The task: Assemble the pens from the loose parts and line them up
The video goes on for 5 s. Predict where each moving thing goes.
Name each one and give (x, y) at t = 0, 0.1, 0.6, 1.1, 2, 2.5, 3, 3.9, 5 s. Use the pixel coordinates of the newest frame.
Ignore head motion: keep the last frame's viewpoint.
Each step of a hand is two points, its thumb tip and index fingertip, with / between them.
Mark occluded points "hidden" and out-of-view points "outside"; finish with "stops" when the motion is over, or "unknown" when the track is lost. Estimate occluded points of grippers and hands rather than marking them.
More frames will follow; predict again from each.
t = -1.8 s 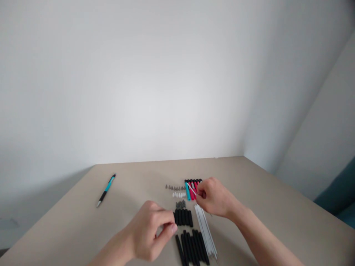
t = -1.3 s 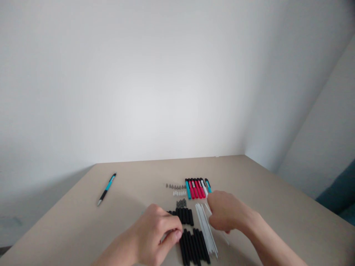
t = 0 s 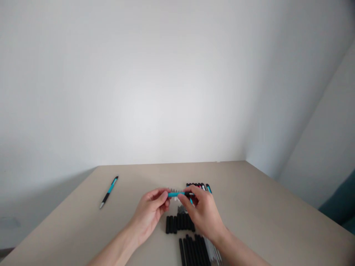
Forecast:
teal and black pen: (109, 192) (109, 192) (109, 192) (109, 192) (109, 192) (109, 192) (109, 192) (111, 190) (169, 190)
teal pen barrel with black top: (180, 194) (180, 194) (196, 179) (214, 169) (215, 194) (213, 195) (211, 195) (212, 196) (215, 194)
small white plastic pen insert: hidden hidden (168, 195) (166, 196) (169, 200) (172, 198) stops
black rubber pen grip: (105, 199) (105, 199) (105, 199) (105, 199) (105, 199) (105, 199) (105, 199) hidden (176, 195)
left hand: (170, 193)/(171, 193) (173, 196)/(173, 197) (169, 195)/(169, 200) (167, 198)/(167, 200) (169, 204)/(171, 212) (171, 204)/(177, 210) (171, 204)/(177, 212) (128, 190)/(122, 188) (158, 185)/(153, 184)
right hand: (181, 194)/(182, 198) (180, 192)/(184, 197) (198, 177)/(201, 186) (216, 167)/(216, 169) (219, 189)/(216, 188) (217, 189)/(213, 189) (216, 190)/(211, 189) (212, 181)/(207, 180) (181, 197)/(180, 202)

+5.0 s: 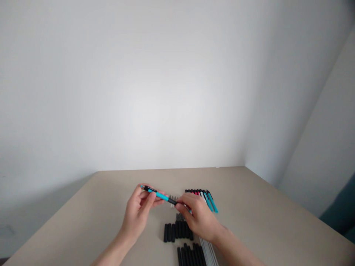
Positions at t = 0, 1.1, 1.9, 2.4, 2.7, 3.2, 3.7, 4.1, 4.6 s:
teal and black pen: (165, 198) (163, 205) (158, 208) (151, 211) (165, 209) (168, 203) (177, 190) stops
silver cone pen tip: hidden hidden (175, 207) (172, 207) (159, 198) (141, 184) (159, 198) (158, 203) (162, 199)
black rubber pen grip: (174, 202) (173, 210) (170, 208) (164, 210) (160, 203) (155, 193) (168, 177) stops
left hand: (155, 192)/(151, 191) (172, 207)/(171, 210) (167, 208)/(170, 214) (169, 213)/(171, 208) (165, 209)/(169, 213) (141, 184)/(142, 185) (156, 194)/(158, 198) (155, 204)/(158, 199) (160, 203)/(166, 206)
right hand: (178, 204)/(177, 210) (181, 204)/(186, 221) (177, 207)/(174, 212) (175, 206)/(175, 215) (169, 220)/(168, 216) (176, 207)/(177, 215) (182, 196)/(183, 205) stops

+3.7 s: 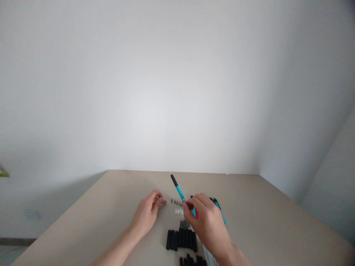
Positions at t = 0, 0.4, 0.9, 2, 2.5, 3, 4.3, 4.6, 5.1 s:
teal and black pen: (183, 197) (183, 196) (182, 196) (181, 204) (180, 210) (179, 217) hidden (171, 220) (172, 215)
black rubber pen grip: (174, 181) (175, 180) (175, 180) (166, 203) (169, 210) (178, 216) hidden (176, 220) (178, 215)
left hand: (162, 198)/(164, 202) (160, 207)/(164, 203) (165, 207)/(171, 211) (168, 204)/(168, 207) (172, 210)/(174, 212) (178, 221)/(184, 218) (173, 221)/(172, 230) (173, 218)/(171, 227) (174, 214)/(171, 223)
right hand: (188, 203)/(189, 212) (188, 203)/(189, 212) (188, 203)/(188, 213) (193, 201)/(191, 214) (189, 206)/(187, 216) (172, 222)/(177, 233) (180, 220)/(183, 237) (181, 219)/(186, 233) (183, 216)/(183, 229)

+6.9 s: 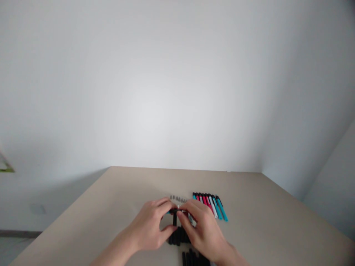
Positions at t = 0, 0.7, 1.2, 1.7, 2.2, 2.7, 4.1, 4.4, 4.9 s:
teal and black pen: (169, 213) (186, 207) (185, 207) (184, 207) (185, 206) (184, 205) (176, 210) stops
black rubber pen grip: (175, 219) (167, 229) (168, 233) stops
thin black inner pen tube: (180, 211) (199, 204) (199, 204) (199, 204) (199, 204) (199, 203) (185, 211) stops
left hand: (171, 227)/(179, 215) (159, 239)/(169, 227) (160, 239)/(168, 229) (163, 243)/(167, 227) (162, 244)/(169, 228) (167, 245)/(171, 222) (167, 208)/(171, 216) (174, 207)/(175, 212) (174, 209)/(179, 211)
right hand: (181, 212)/(180, 217) (198, 203)/(200, 213) (198, 203)/(200, 213) (199, 203)/(200, 215) (199, 204)/(201, 216) (200, 203)/(201, 215) (186, 208)/(192, 225) (185, 206)/(187, 222) (185, 205)/(188, 221)

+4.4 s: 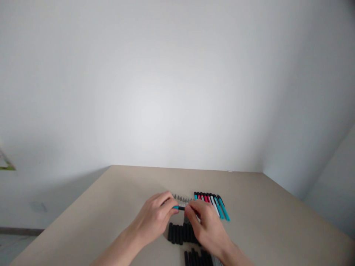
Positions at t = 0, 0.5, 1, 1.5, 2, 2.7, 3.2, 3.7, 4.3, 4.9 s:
teal and black pen: (177, 208) (176, 208) (176, 210) (175, 208) (174, 207) (173, 207) (172, 208) (166, 205) (156, 206) (156, 209)
left hand: (176, 206)/(177, 212) (176, 208)/(180, 210) (177, 210)/(179, 213) (174, 207)/(177, 214) (176, 209)/(176, 211) (175, 207)/(177, 211) (174, 208)/(176, 211) (170, 204)/(176, 207) (174, 205)/(180, 197) (172, 207)/(172, 215)
right hand: (187, 205)/(189, 221) (187, 204)/(189, 220) (186, 203)/(189, 222) (186, 205)/(188, 222) (185, 206)/(189, 221) (185, 204)/(188, 223) (185, 205)/(188, 224) (187, 206)/(188, 215) (189, 202)/(186, 205) (189, 204)/(185, 209)

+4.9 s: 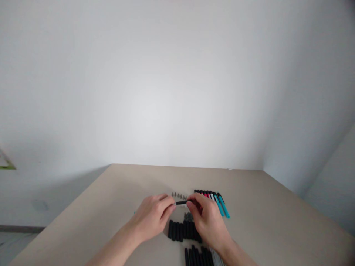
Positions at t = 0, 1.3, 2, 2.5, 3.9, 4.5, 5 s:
thin black inner pen tube: (186, 202) (182, 205) (181, 205) (181, 206) (182, 217) (171, 245) (172, 259)
right hand: (189, 201)/(186, 206) (187, 205)/(183, 205) (188, 208)/(184, 207) (185, 210)/(182, 206) (183, 219)/(176, 223) (185, 250)/(167, 252) (175, 259)/(171, 263)

